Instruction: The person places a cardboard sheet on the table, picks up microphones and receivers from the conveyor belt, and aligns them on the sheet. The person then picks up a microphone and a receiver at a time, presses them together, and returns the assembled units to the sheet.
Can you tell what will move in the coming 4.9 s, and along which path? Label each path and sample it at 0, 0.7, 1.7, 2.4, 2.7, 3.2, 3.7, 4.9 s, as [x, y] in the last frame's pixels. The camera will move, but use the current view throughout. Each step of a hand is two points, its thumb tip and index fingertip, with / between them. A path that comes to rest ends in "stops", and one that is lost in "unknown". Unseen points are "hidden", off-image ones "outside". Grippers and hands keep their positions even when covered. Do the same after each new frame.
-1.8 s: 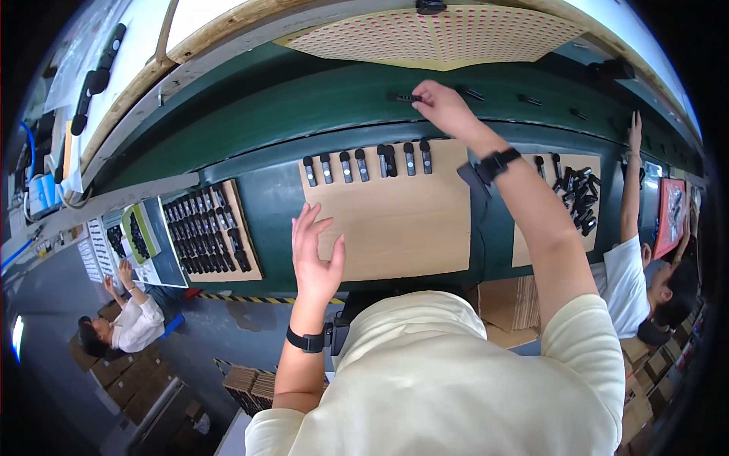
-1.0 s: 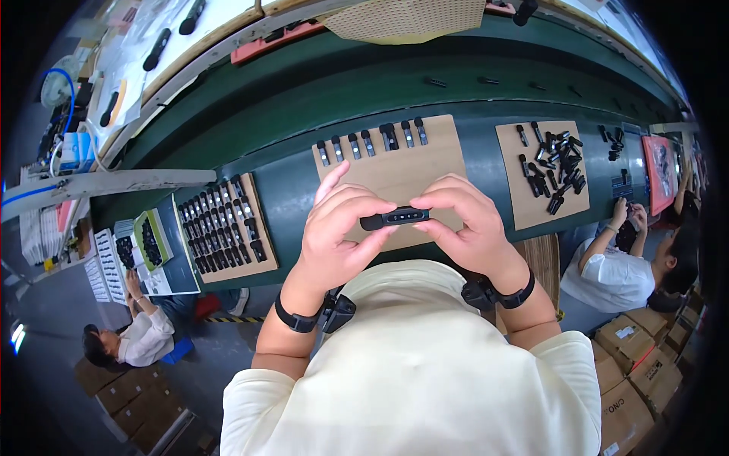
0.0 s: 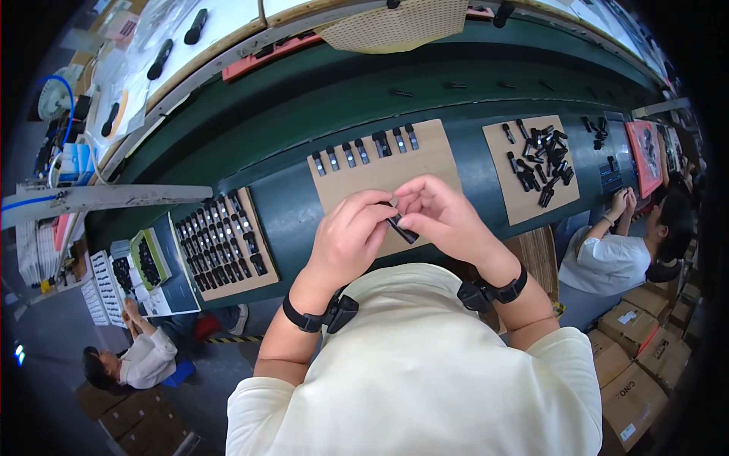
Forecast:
small black microphone: [400, 225] [431, 141] [423, 134] stops
small black microphone: [402, 93] [402, 93] [402, 93] [402, 93] [347, 89] [348, 92] [333, 151] [317, 266]
small black microphone: [454, 84] [454, 84] [454, 84] [420, 78] [458, 95] [464, 128] [419, 119] [286, 316]
left hand: [383, 223]/[389, 208] [359, 202]/[354, 183] [338, 177]/[335, 166] [336, 124]/[332, 115] [334, 122]/[334, 111] [337, 121]/[336, 112] [336, 192]/[327, 174] [345, 256]/[333, 240]
right hand: [402, 224]/[396, 195] [426, 138]/[425, 130] [434, 126]/[433, 117] [424, 104]/[422, 96] [463, 138]/[463, 128] [471, 174]/[471, 163] [430, 192]/[427, 171] [403, 239]/[398, 221]

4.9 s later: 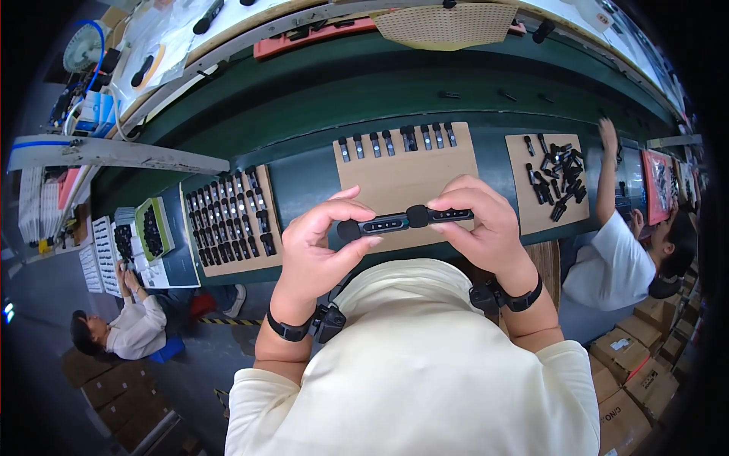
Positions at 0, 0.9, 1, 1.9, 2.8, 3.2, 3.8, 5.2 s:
small black microphone: [374, 226] [392, 216] [400, 216] [349, 173] stops
small black microphone: [440, 214] [429, 210] [420, 213] [458, 208] [461, 220] [445, 209] hidden [460, 132]
left hand: [375, 235]/[367, 217] [381, 228]/[388, 206] [387, 227]/[393, 204] [354, 191]/[354, 184] [355, 193]/[354, 187] [378, 202]/[376, 194] [426, 216]/[430, 210] [325, 209]/[325, 208]
right hand: [434, 226]/[433, 206] [438, 220]/[431, 196] [427, 221]/[419, 199] [467, 218]/[465, 204] [468, 230]/[467, 218] [456, 224]/[455, 214] [433, 204]/[435, 189] [463, 129]/[460, 120]

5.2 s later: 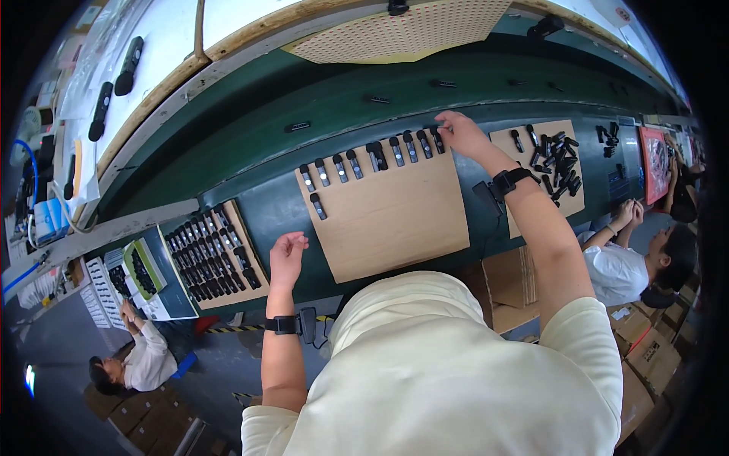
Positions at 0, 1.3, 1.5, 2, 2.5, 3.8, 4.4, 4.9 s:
small black microphone: [297, 127] [254, 143] [255, 143] [241, 261] [299, 409] [337, 377] [339, 348] [331, 243]
small black microphone: [377, 99] [441, 210] [453, 235] [357, 274] [365, 403] [400, 374] [359, 337] [351, 237]
left hand: [300, 237]/[301, 235] [270, 146]/[267, 135] [269, 145]/[266, 136] [281, 234]/[272, 221] [329, 323]/[313, 312] [345, 305]/[350, 302] [352, 296]/[353, 290] [342, 251]/[339, 241]
right hand: [441, 129]/[438, 119] [459, 217]/[463, 206] [466, 240]/[471, 230] [394, 252]/[392, 231] [397, 311]/[393, 297] [426, 303]/[426, 295] [374, 292]/[365, 290] [369, 237]/[364, 229]

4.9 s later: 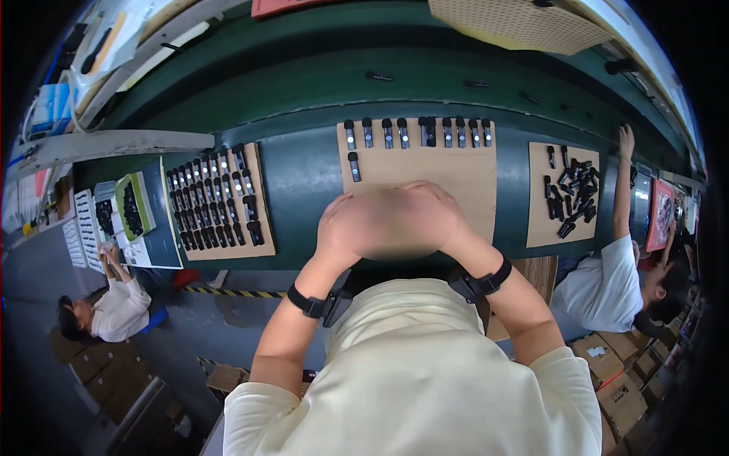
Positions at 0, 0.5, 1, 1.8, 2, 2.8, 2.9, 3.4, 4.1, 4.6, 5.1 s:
small black microphone: [388, 194] [372, 167] stops
small black microphone: [407, 194] [390, 169] [389, 165] stops
small black microphone: [379, 76] [379, 76] [379, 76] [379, 76] [379, 76] [312, 96] [316, 114] [371, 242] [422, 291] [421, 291] [424, 270]
small black microphone: [476, 83] [476, 83] [476, 83] [442, 79] [439, 82] [482, 200] [474, 200] [471, 239] [486, 268] [485, 266] [485, 255]
left hand: [375, 217]/[376, 205] [373, 186]/[374, 181] [375, 186]/[378, 179] [320, 164]/[316, 157] [315, 145]/[311, 138] [313, 104]/[308, 97] [318, 119]/[313, 110] [368, 241]/[359, 213] [400, 283]/[415, 271] [405, 283]/[419, 268] [405, 262]/[418, 249]
right hand: [406, 209]/[405, 197] [399, 187]/[396, 179] [396, 188]/[392, 178] [442, 81]/[442, 70] [438, 85]/[440, 76] [477, 206]/[479, 192] [470, 207]/[472, 192] [463, 255]/[468, 231] [475, 280]/[485, 263] [479, 279]/[486, 261] [489, 266]/[499, 250]

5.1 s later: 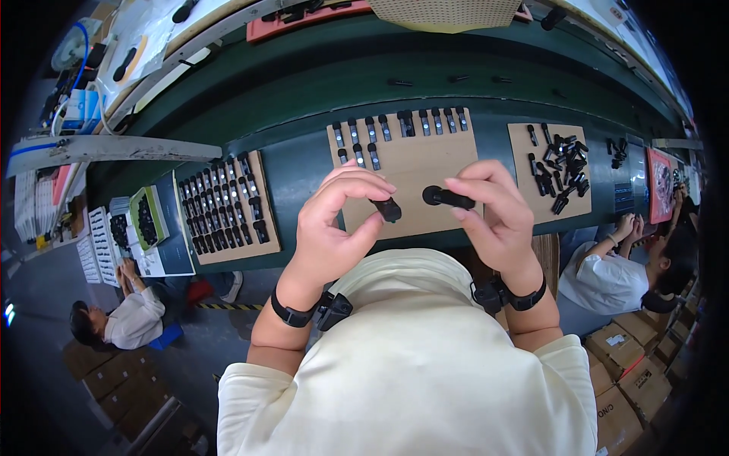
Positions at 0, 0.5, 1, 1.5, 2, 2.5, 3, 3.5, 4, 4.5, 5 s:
small black microphone: [387, 209] [394, 201] [392, 175] [391, 162] [391, 153] stops
small black microphone: [448, 198] [411, 200] [414, 169] [407, 164] [405, 152] stops
small black microphone: [400, 82] [400, 82] [400, 82] [400, 82] [400, 82] [400, 82] [400, 82] [310, 89] [309, 143] [366, 193] [375, 204]
small black microphone: [458, 78] [458, 78] [458, 78] [458, 78] [458, 78] [458, 78] [388, 74] [453, 167] [420, 160] [437, 189] [444, 201]
left hand: [378, 215]/[384, 197] [389, 211]/[395, 193] [393, 184]/[392, 174] [395, 187]/[398, 181] [395, 178]/[398, 172] [346, 183]/[346, 177] [313, 128]/[311, 117] [316, 107]/[313, 100] [322, 177]/[313, 160] [370, 211]/[368, 188] [377, 219]/[377, 198]
right hand: [455, 211]/[453, 185] [415, 209]/[412, 190] [419, 179]/[421, 169] [415, 187]/[413, 179] [412, 173]/[409, 165] [417, 90]/[414, 78] [405, 92]/[404, 81] [458, 183]/[458, 169] [428, 185]/[424, 163] [434, 209]/[430, 184] [437, 217]/[436, 193]

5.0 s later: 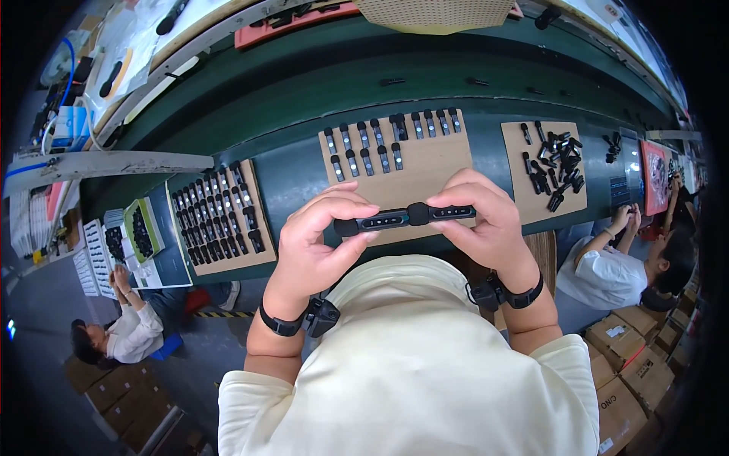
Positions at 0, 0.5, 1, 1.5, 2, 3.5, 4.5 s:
small black microphone: [371, 222] [368, 225] [381, 216] [403, 196] [417, 157] [404, 148] [404, 148]
small black microphone: [441, 213] [431, 220] [435, 212] [422, 189] [433, 150] [417, 147] [417, 147]
small black microphone: [392, 81] [392, 81] [392, 81] [392, 81] [392, 81] [392, 81] [289, 117]
small black microphone: [477, 82] [477, 82] [477, 82] [477, 82] [477, 82] [401, 84] [457, 198]
left hand: [373, 231]/[372, 210] [375, 229]/[376, 209] [372, 222]/[380, 205] [398, 210]/[403, 193] [418, 180]/[417, 173] [323, 175]/[320, 168] [286, 122]/[282, 119]
right hand: [433, 226]/[432, 203] [438, 225]/[434, 204] [451, 216]/[446, 195] [423, 207]/[418, 190] [437, 174]/[437, 163] [411, 92]/[408, 82] [445, 214]/[449, 203]

